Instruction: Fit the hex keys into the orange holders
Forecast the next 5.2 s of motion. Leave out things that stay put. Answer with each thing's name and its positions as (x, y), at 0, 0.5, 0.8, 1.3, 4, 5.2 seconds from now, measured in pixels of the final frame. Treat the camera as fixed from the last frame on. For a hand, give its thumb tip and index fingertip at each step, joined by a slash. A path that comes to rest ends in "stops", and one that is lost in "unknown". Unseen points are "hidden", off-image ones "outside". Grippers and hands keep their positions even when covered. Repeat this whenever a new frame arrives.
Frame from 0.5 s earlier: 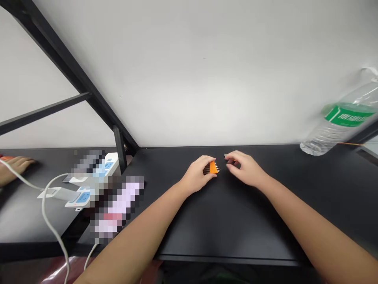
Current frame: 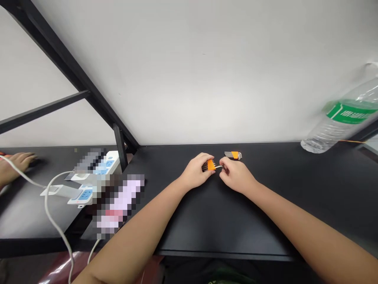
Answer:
medium metal hex key: hidden hidden hidden (218, 162) (220, 171) (220, 171)
left hand: (214, 172)/(216, 160) (216, 173)/(217, 161) (215, 171)/(216, 160) (213, 170)/(214, 160) (212, 168)/(214, 153) (210, 168)/(212, 152)
right hand: (225, 170)/(222, 169) (222, 169)/(219, 168) (226, 167)/(220, 165) (228, 163)/(222, 161) (194, 218)/(181, 224) (224, 173)/(221, 173)

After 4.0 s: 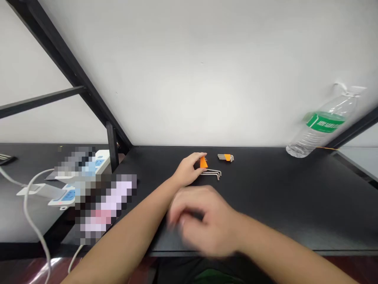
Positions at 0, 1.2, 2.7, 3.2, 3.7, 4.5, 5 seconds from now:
orange holder with dark hex keys: (203, 163) (202, 163) (203, 167) (208, 169) (207, 169) (204, 166) (207, 167)
left hand: (205, 169)/(208, 155) (204, 169)/(206, 154) (204, 172)/(209, 158) (210, 176)/(213, 160) (207, 175)/(211, 161) (204, 172)/(208, 158) (207, 173)/(212, 159)
right hand: (187, 213)/(174, 219) (217, 174)/(214, 174) (223, 170)/(219, 172) (214, 166)/(212, 167) (221, 170)/(219, 169) (224, 165)/(223, 166) (220, 165)/(216, 165)

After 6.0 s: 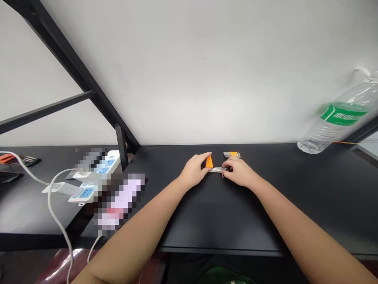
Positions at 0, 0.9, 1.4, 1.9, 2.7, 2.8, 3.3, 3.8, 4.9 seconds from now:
orange holder with dark hex keys: (209, 162) (207, 160) (208, 161) (212, 165) (209, 163) (210, 165) (208, 164) (209, 165) (213, 169)
large metal hex key: (217, 172) (217, 172) (218, 164) (219, 168) hidden hidden hidden hidden hidden
left hand: (209, 169)/(212, 154) (207, 166)/(210, 154) (210, 167)/(212, 154) (214, 171)/(216, 159) (208, 171)/(214, 156) (209, 171)/(214, 154) (208, 170)/(214, 158) (210, 172)/(214, 159) (215, 176)/(217, 164)
right hand: (224, 171)/(222, 171) (230, 175)/(227, 176) (229, 163)/(223, 166) (224, 169)/(217, 168) (225, 168)/(222, 170) (228, 169)/(225, 172) (226, 168)/(224, 169) (231, 168)/(229, 171) (223, 169)/(219, 172)

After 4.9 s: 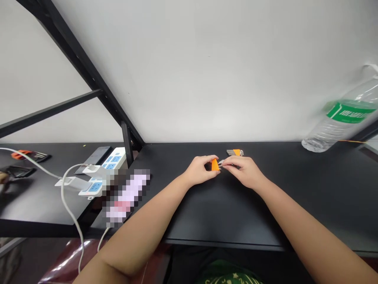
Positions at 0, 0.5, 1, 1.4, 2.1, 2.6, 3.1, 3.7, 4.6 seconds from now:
left hand: (218, 172)/(219, 160) (220, 174)/(222, 164) (213, 166)/(215, 154) (212, 166)/(215, 154) (213, 168)/(217, 156) (214, 169)/(218, 157) (215, 171)/(219, 159) (216, 172)/(220, 159) (213, 168)/(217, 156)
right hand: (226, 165)/(221, 168) (221, 167)/(222, 169) (228, 164)/(225, 164) (229, 162)/(227, 163) (229, 164)/(229, 167) (228, 162)/(226, 167) (230, 163)/(226, 168) (224, 166)/(220, 169) (233, 171)/(231, 172)

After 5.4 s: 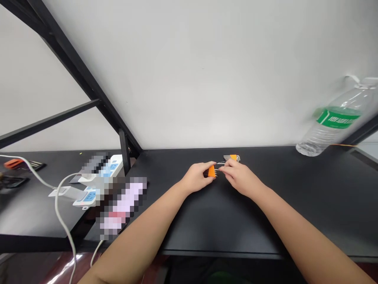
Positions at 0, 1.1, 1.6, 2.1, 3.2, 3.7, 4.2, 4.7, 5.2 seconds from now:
right hand: (226, 173)/(219, 174) (228, 172)/(228, 177) (227, 169)/(225, 170) (226, 168)/(220, 170) (219, 168)/(221, 167) (223, 168)/(226, 172) (234, 178)/(233, 179) (227, 171)/(218, 171) (228, 170)/(219, 171)

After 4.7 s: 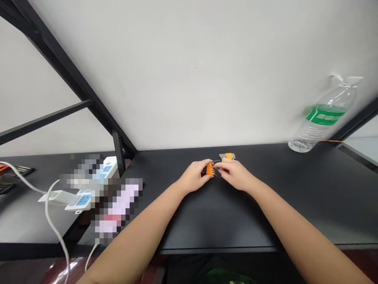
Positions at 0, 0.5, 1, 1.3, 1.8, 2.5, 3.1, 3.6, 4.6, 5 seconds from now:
orange holder with dark hex keys: (209, 170) (210, 170) (211, 176) (213, 176) (208, 170) (198, 162) (203, 168) (198, 163) (202, 165) (202, 165)
orange holder with silver hex keys: (228, 156) (228, 156) (228, 156) (228, 156) (228, 156) (230, 159) (229, 164) (231, 163) (239, 163) (239, 163)
thin metal hex key: (217, 161) (217, 161) (217, 161) (217, 161) (217, 161) (217, 161) (217, 161) (217, 161) (209, 161) hidden
left hand: (213, 176)/(215, 164) (213, 175)/(215, 164) (213, 181)/(218, 171) (216, 182)/(220, 170) (210, 176)/(212, 162) (200, 166)/(200, 155) (208, 169)/(210, 165) (199, 168)/(198, 161) (202, 171)/(205, 161) (203, 171)/(205, 161)
right hand: (222, 170)/(213, 171) (223, 169)/(215, 171) (223, 173)/(219, 179) (214, 169)/(219, 167) (220, 164)/(222, 168) (233, 164)/(233, 159) (232, 161)/(230, 163) (241, 166)/(233, 164) (215, 165)/(213, 166) (214, 162)/(212, 166)

